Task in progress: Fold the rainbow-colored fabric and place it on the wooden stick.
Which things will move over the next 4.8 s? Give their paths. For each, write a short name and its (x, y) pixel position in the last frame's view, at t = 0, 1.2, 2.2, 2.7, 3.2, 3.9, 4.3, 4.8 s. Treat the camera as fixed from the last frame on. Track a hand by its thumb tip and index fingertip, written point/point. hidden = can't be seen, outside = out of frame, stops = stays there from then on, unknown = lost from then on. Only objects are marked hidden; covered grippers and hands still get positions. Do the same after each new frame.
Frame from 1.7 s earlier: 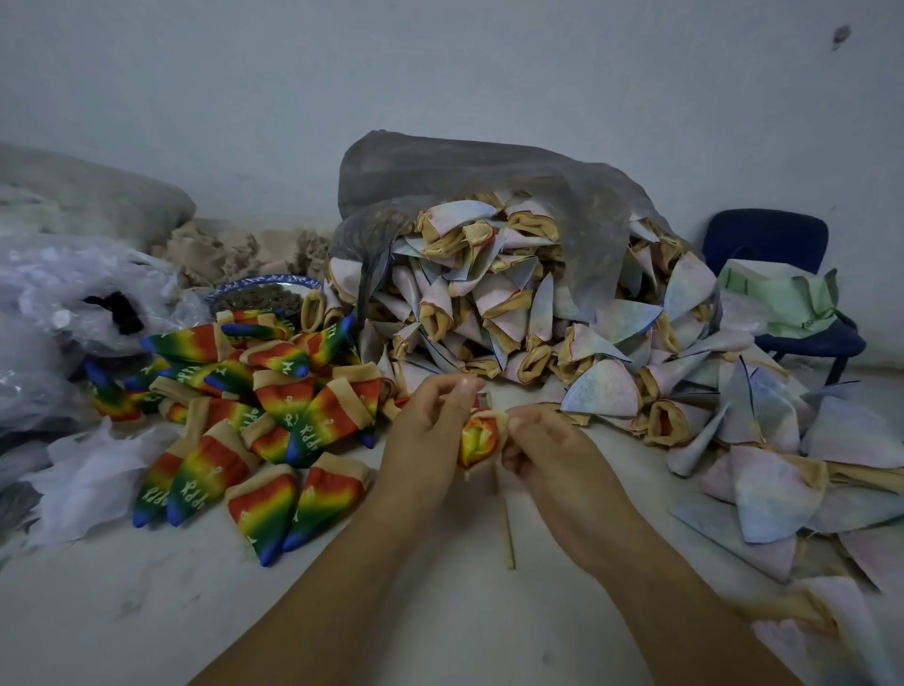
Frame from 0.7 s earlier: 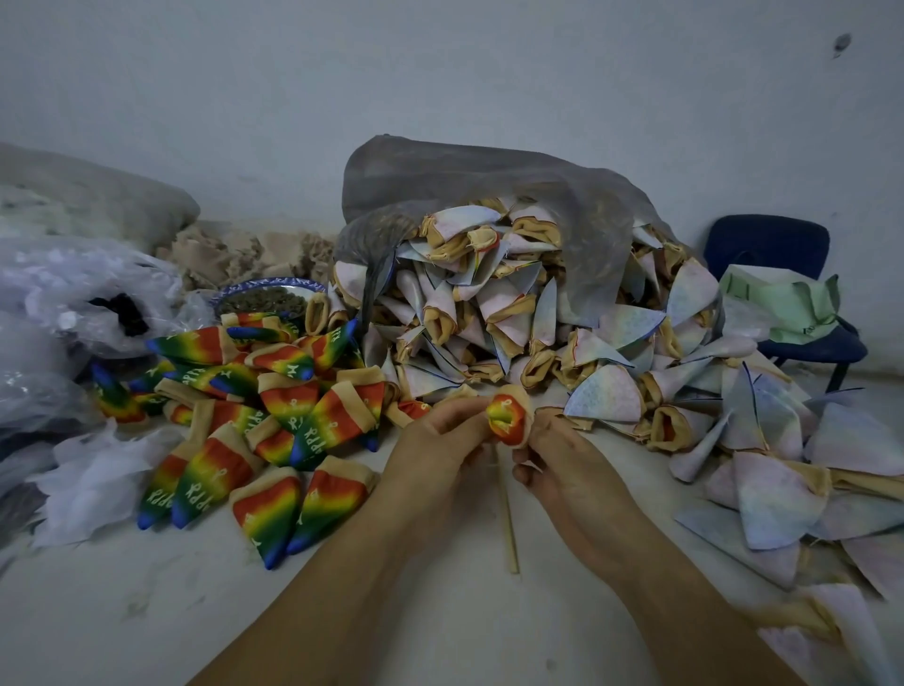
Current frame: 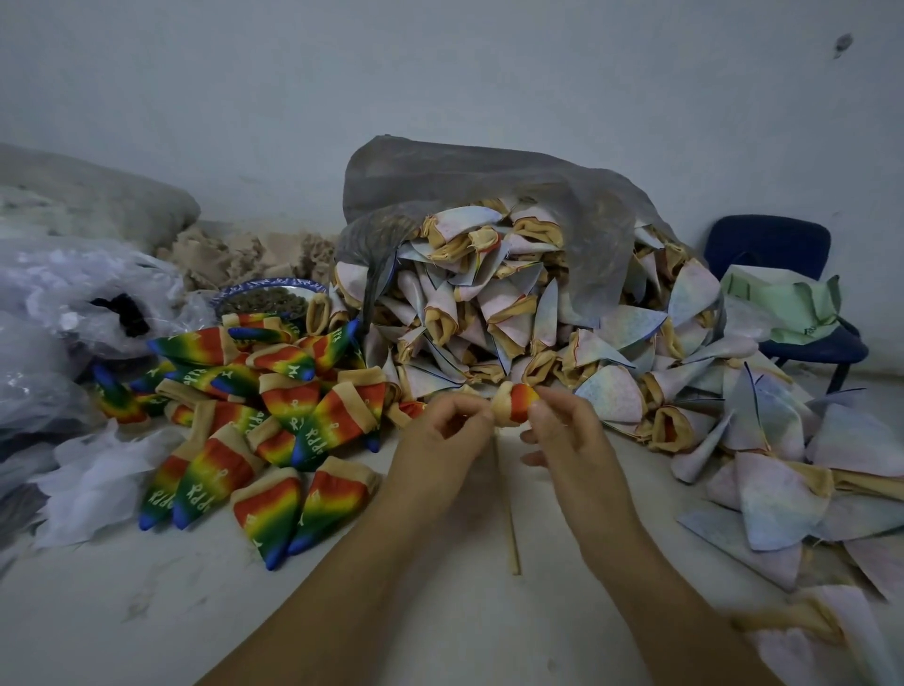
rainbow fabric cone with tan cuff: (514, 403) (504, 419) (477, 414) (432, 446) (432, 446) hidden hidden hidden
rainbow fabric cone with tan cuff: hidden hidden (573, 412) (554, 410) (543, 420) (521, 424) (509, 431) (502, 433)
left hand: (490, 410)/(502, 412) (487, 389)/(492, 404) (479, 422)/(482, 402) (552, 458)/(553, 406) (526, 432)/(543, 417) (519, 422)/(537, 410) (497, 412)/(516, 414) (480, 403)/(508, 416)
right hand: (535, 398)/(528, 390) (501, 424)/(510, 394) (565, 440)/(571, 441) (560, 398)/(535, 399) (536, 417)/(515, 417) (531, 409)/(520, 372) (515, 422)/(517, 369) (520, 417)/(504, 413)

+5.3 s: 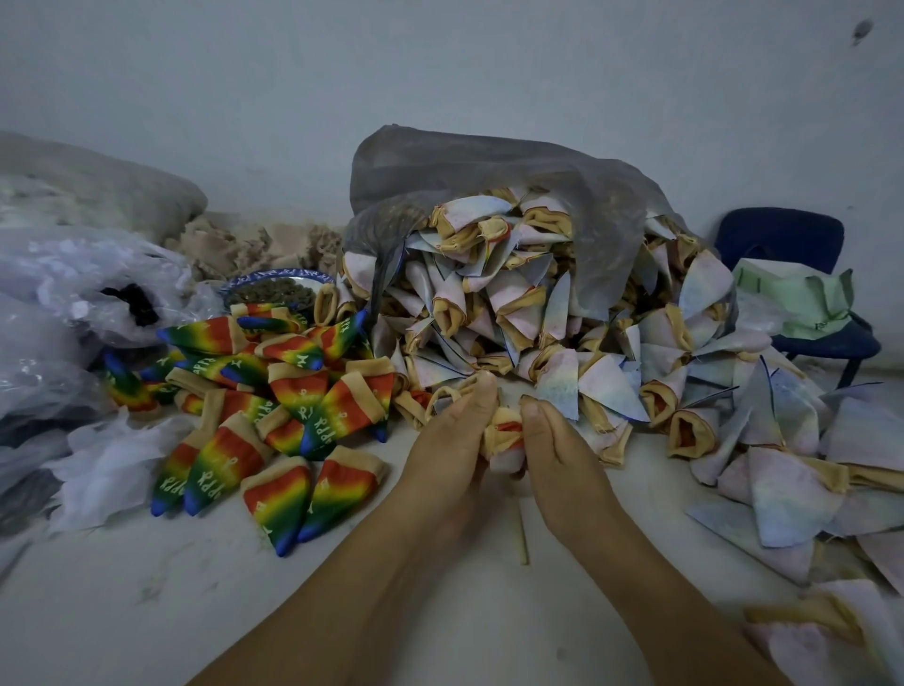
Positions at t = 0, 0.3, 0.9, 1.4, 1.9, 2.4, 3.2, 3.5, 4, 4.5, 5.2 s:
rainbow fabric cone with tan cuff: (504, 436) (515, 427) (503, 418) (518, 413) (516, 410) (508, 417) (517, 401) (520, 413) (528, 422) (499, 417) (486, 422)
left hand: (499, 375)/(516, 407) (515, 395)/(522, 419) (496, 387)/(514, 401) (508, 392)/(505, 378) (527, 407)/(515, 362) (510, 407)/(514, 410) (506, 399)/(527, 389) (507, 393)/(530, 388) (507, 393)/(519, 399) (473, 370)/(496, 385) (507, 424)/(505, 397)
right hand: (524, 405)/(501, 427) (539, 399)/(517, 426) (526, 411)/(516, 412) (533, 407)/(516, 402) (527, 407)/(524, 408) (527, 409)/(523, 394) (533, 403)/(533, 386) (540, 399)/(528, 402) (561, 391)/(522, 395) (555, 401)/(547, 432) (625, 402)/(628, 404)

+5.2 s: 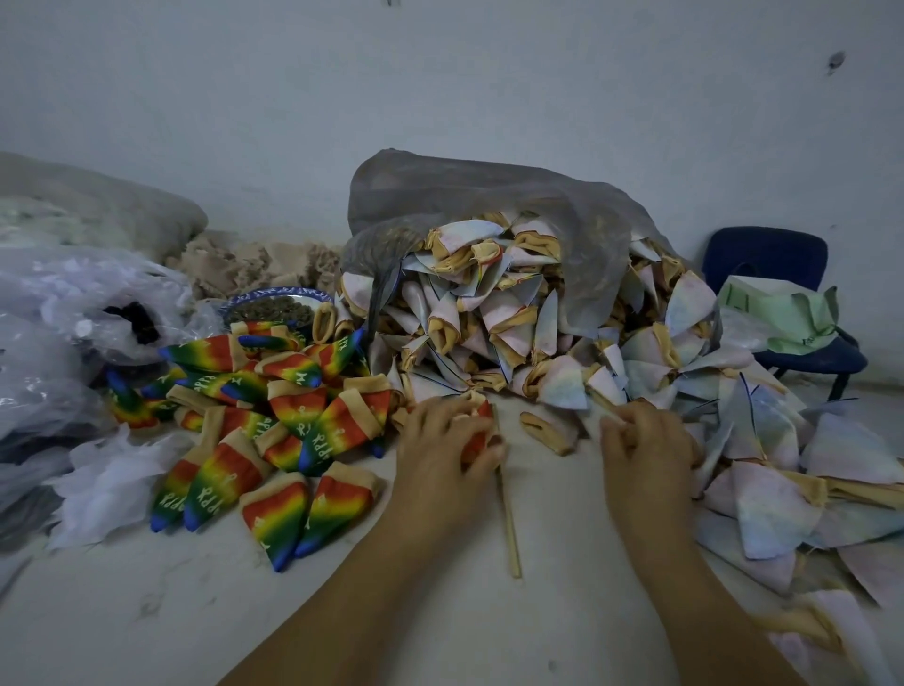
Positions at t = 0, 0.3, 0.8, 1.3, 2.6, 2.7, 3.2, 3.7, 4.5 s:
rainbow fabric cone with tan cuff: (609, 395) (596, 391) (547, 424) (535, 412) (509, 425) (507, 422) (520, 437) (518, 446) (514, 428)
left hand: (499, 440)/(497, 413) (497, 421)/(501, 389) (537, 451)/(528, 396) (514, 425)/(520, 391) (484, 415)/(507, 410) (486, 419)/(504, 408) (552, 442)/(524, 427) (507, 419)/(524, 433) (505, 411)/(523, 408)
right hand: (613, 418)/(616, 420) (624, 391)/(619, 397) (563, 419)/(553, 424) (524, 421)/(519, 403) (524, 422)/(511, 414) (529, 419)/(517, 412) (537, 407)/(509, 426) (536, 409)/(517, 440) (528, 413)/(519, 425)

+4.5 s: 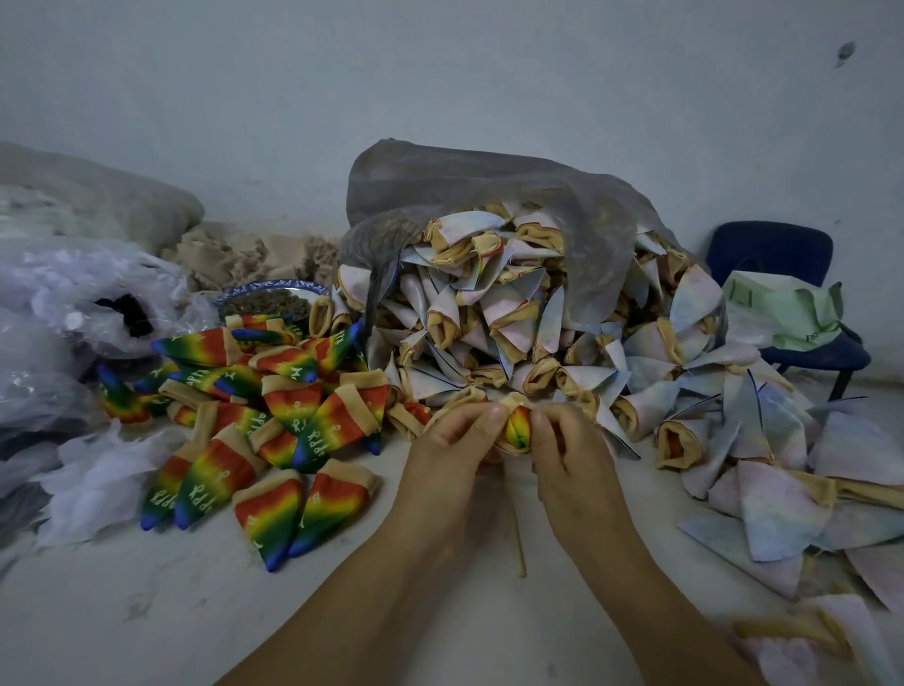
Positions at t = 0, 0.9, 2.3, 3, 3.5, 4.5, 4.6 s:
rainbow fabric cone with tan cuff: (514, 426) (550, 441) (513, 434) (477, 424) (498, 420) (516, 424) (527, 423)
left hand: (506, 408)/(524, 405) (542, 438)/(561, 426) (499, 406)/(515, 408) (455, 391)/(480, 394) (471, 392)/(485, 385) (482, 403)/(504, 393) (480, 397)/(497, 388)
right hand: (529, 410)/(519, 423) (548, 432)/(524, 430) (523, 424)/(519, 412) (530, 432)/(519, 438) (519, 417)/(507, 422) (544, 411)/(513, 405) (551, 404)/(526, 405)

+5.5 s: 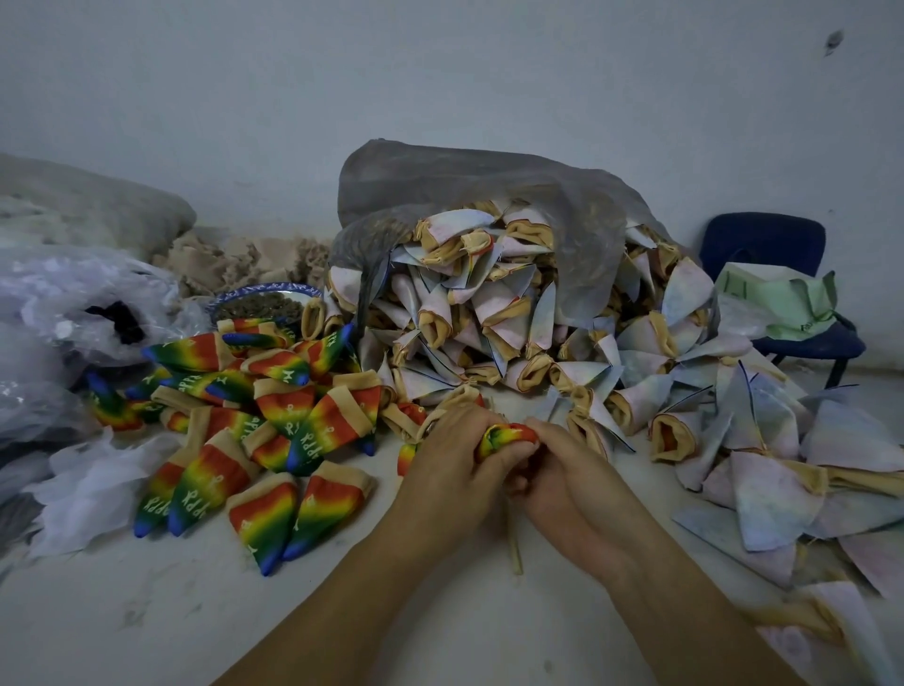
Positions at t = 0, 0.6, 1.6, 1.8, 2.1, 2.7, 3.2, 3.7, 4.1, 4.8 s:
rainbow fabric cone with tan cuff: (506, 440) (415, 395) (472, 415) (481, 428) (481, 428) hidden hidden hidden hidden hidden
rainbow fabric cone with tan cuff: hidden hidden (587, 419) (583, 416) (620, 394) (506, 401) (520, 418) (516, 395) (518, 437) (518, 440)
left hand: (532, 436)/(517, 438) (417, 370)/(446, 371) (472, 416)/(476, 389) (474, 421)/(480, 396) (477, 421)/(484, 397) (496, 412)/(513, 418) (511, 416)/(534, 414) (494, 405)/(502, 389) (508, 417)/(525, 412) (512, 411)/(546, 420)
right hand: (520, 417)/(488, 426) (547, 403)/(550, 428) (570, 430)/(599, 423) (574, 429)/(588, 439) (638, 396)/(634, 404) (523, 413)/(519, 415) (534, 404)/(518, 389) (559, 399)/(561, 375) (528, 409)/(514, 384) (529, 402)/(515, 413)

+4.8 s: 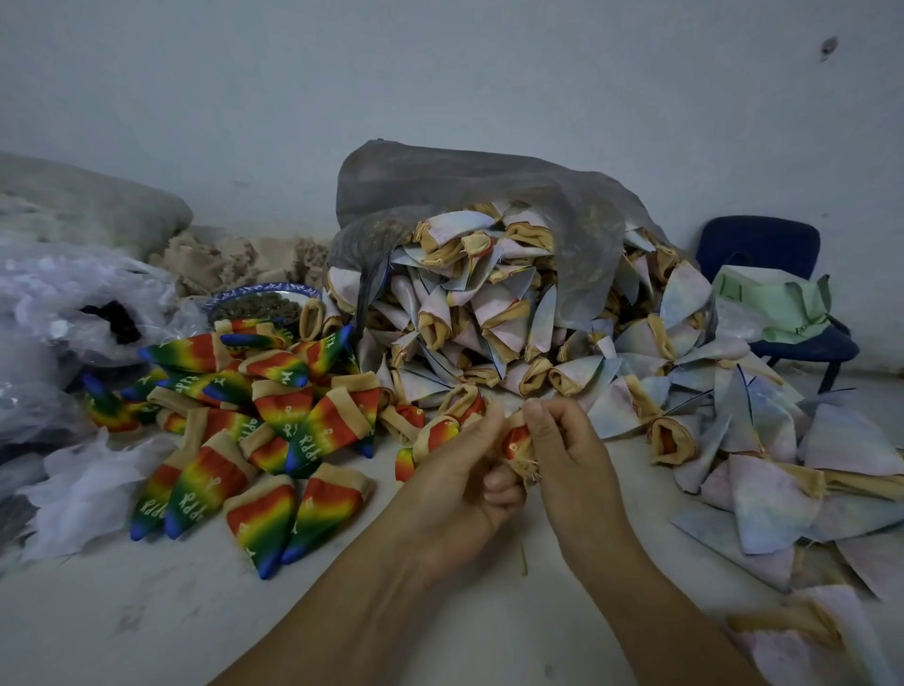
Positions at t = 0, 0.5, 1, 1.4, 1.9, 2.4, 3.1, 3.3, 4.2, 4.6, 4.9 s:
rainbow fabric cone with tan cuff: (518, 443) (497, 413) (498, 425) (476, 428) (480, 414) (473, 408) (485, 411) (490, 414) (486, 436) (504, 443) (523, 429)
left hand: (512, 414)/(546, 423) (479, 402)/(506, 410) (491, 397)/(507, 405) (466, 386)/(485, 405) (460, 389)/(482, 398) (451, 388)/(473, 398) (462, 393)/(488, 399) (469, 397)/(492, 401) (470, 391)/(480, 417) (484, 395)/(508, 417) (526, 400)/(511, 368)
right hand: (529, 405)/(516, 416) (497, 422)/(503, 405) (502, 422)/(492, 434) (487, 427)/(481, 423) (485, 428)/(482, 420) (476, 428)/(485, 406) (496, 424)/(496, 399) (497, 420)/(500, 408) (507, 429)/(498, 436) (520, 405)/(491, 424) (542, 397)/(511, 405)

